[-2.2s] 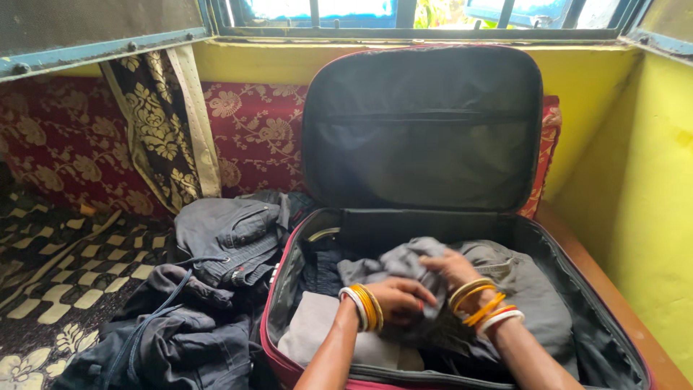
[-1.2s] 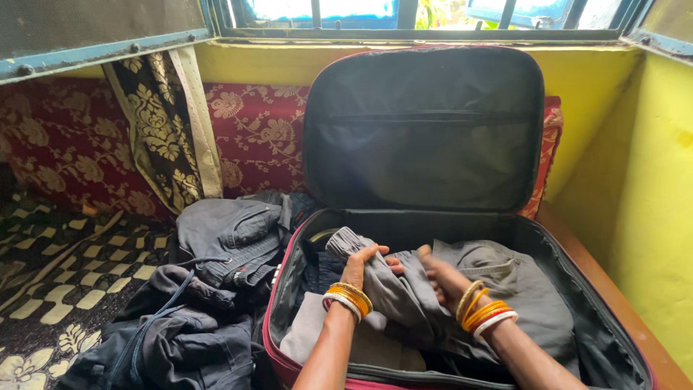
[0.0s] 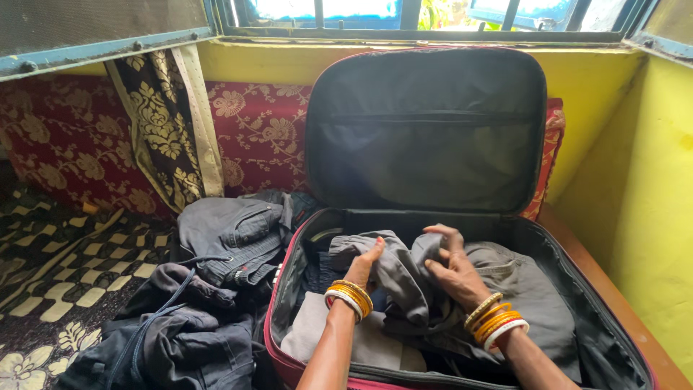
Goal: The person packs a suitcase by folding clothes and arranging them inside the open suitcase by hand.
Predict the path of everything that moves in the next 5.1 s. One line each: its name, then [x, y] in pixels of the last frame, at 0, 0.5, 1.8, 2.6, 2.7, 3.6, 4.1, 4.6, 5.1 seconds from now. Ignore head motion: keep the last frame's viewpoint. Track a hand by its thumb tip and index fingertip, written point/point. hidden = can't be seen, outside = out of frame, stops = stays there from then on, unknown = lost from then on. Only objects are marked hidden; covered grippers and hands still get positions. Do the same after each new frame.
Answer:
grey cargo jogger pants: [417, 287] [454, 276] [441, 281] [450, 271] [437, 277] [458, 268] [413, 264] [413, 259] [420, 275]
left hand: [379, 239]/[390, 247] [373, 240]/[363, 244] [336, 248]/[329, 245] [328, 233]/[344, 227] [321, 233]/[344, 226] [348, 224]/[367, 221] [355, 233]/[369, 238] [351, 240]/[351, 246] [404, 260]/[372, 234]
right hand: [425, 262]/[426, 233] [409, 289]/[389, 268] [477, 244]/[474, 241] [368, 235]/[366, 224] [351, 258]/[345, 249] [392, 215]/[389, 209] [418, 183]/[406, 178] [439, 157]/[428, 152] [428, 162]/[421, 157]

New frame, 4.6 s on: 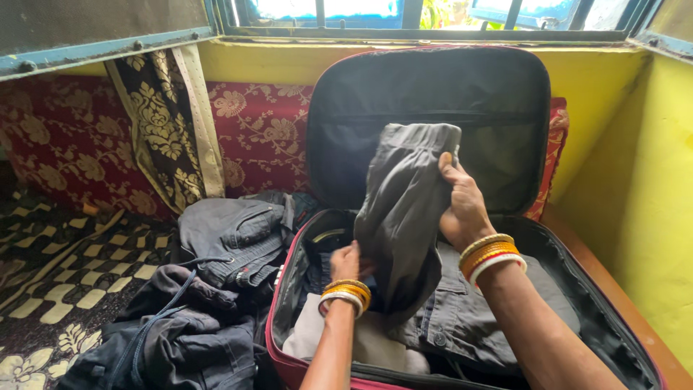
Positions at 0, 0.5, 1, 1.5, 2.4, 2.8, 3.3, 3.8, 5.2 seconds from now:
grey cargo jogger pants: [417, 260] [424, 276] [422, 273] [421, 285] [451, 276] [452, 274] [446, 276] [429, 276] [445, 284]
left hand: [354, 240]/[354, 246] [407, 261]/[375, 234] [366, 271]/[351, 251] [338, 225]/[351, 215] [336, 225]/[335, 233] [342, 222]/[334, 220] [333, 222]/[327, 219] [316, 229]/[311, 230] [377, 286]/[351, 284]
right hand: [444, 156]/[432, 151] [432, 162]/[426, 156] [431, 165]/[422, 163] [382, 183]/[369, 184] [397, 285]/[393, 270] [403, 274]/[400, 265] [385, 275]/[391, 259] [372, 304]/[357, 263] [471, 256]/[495, 246]

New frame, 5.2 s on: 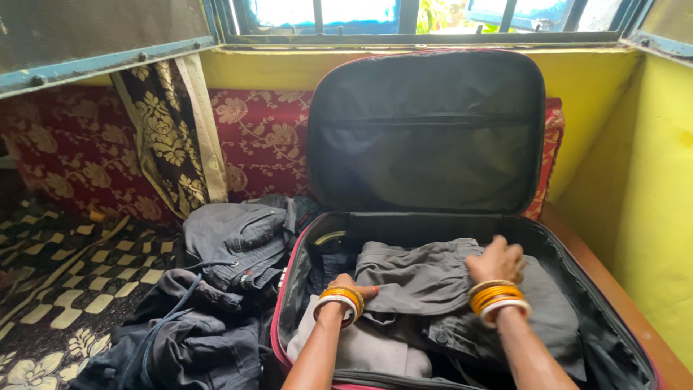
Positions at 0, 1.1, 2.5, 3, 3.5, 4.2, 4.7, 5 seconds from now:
grey cargo jogger pants: [444, 287] [456, 278] [464, 272] [461, 270] [460, 271] [457, 277] [455, 276] [463, 270]
left hand: [377, 291]/[352, 289] [368, 270]/[360, 261] [371, 266]/[351, 279] [360, 272]/[350, 276] [353, 273]/[346, 282] [363, 282]/[352, 285] [353, 280]/[345, 280] [351, 281]/[341, 278]
right hand: [470, 258]/[492, 248] [384, 297]/[379, 283] [388, 299]/[380, 296] [390, 308]/[388, 294] [390, 315]/[388, 301] [383, 289]/[378, 288] [416, 335]/[411, 328] [413, 303]/[419, 293]

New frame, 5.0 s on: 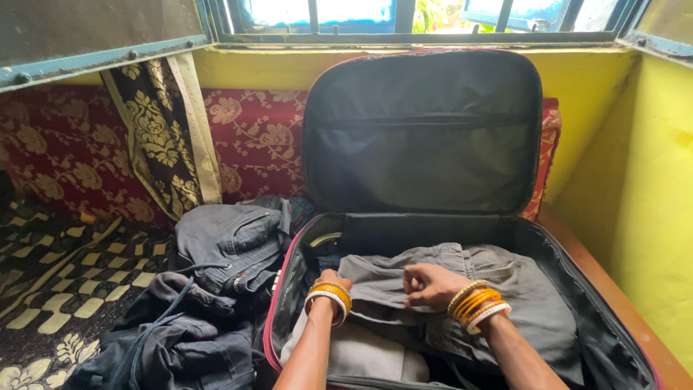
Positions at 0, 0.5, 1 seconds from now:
grey cargo jogger pants: [460, 271] [447, 290] [441, 279]
left hand: [346, 281]/[337, 279] [358, 292]/[335, 281] [358, 283]/[342, 279]
right hand: [410, 305]/[415, 295] [464, 268]/[476, 268] [458, 254]/[453, 244]

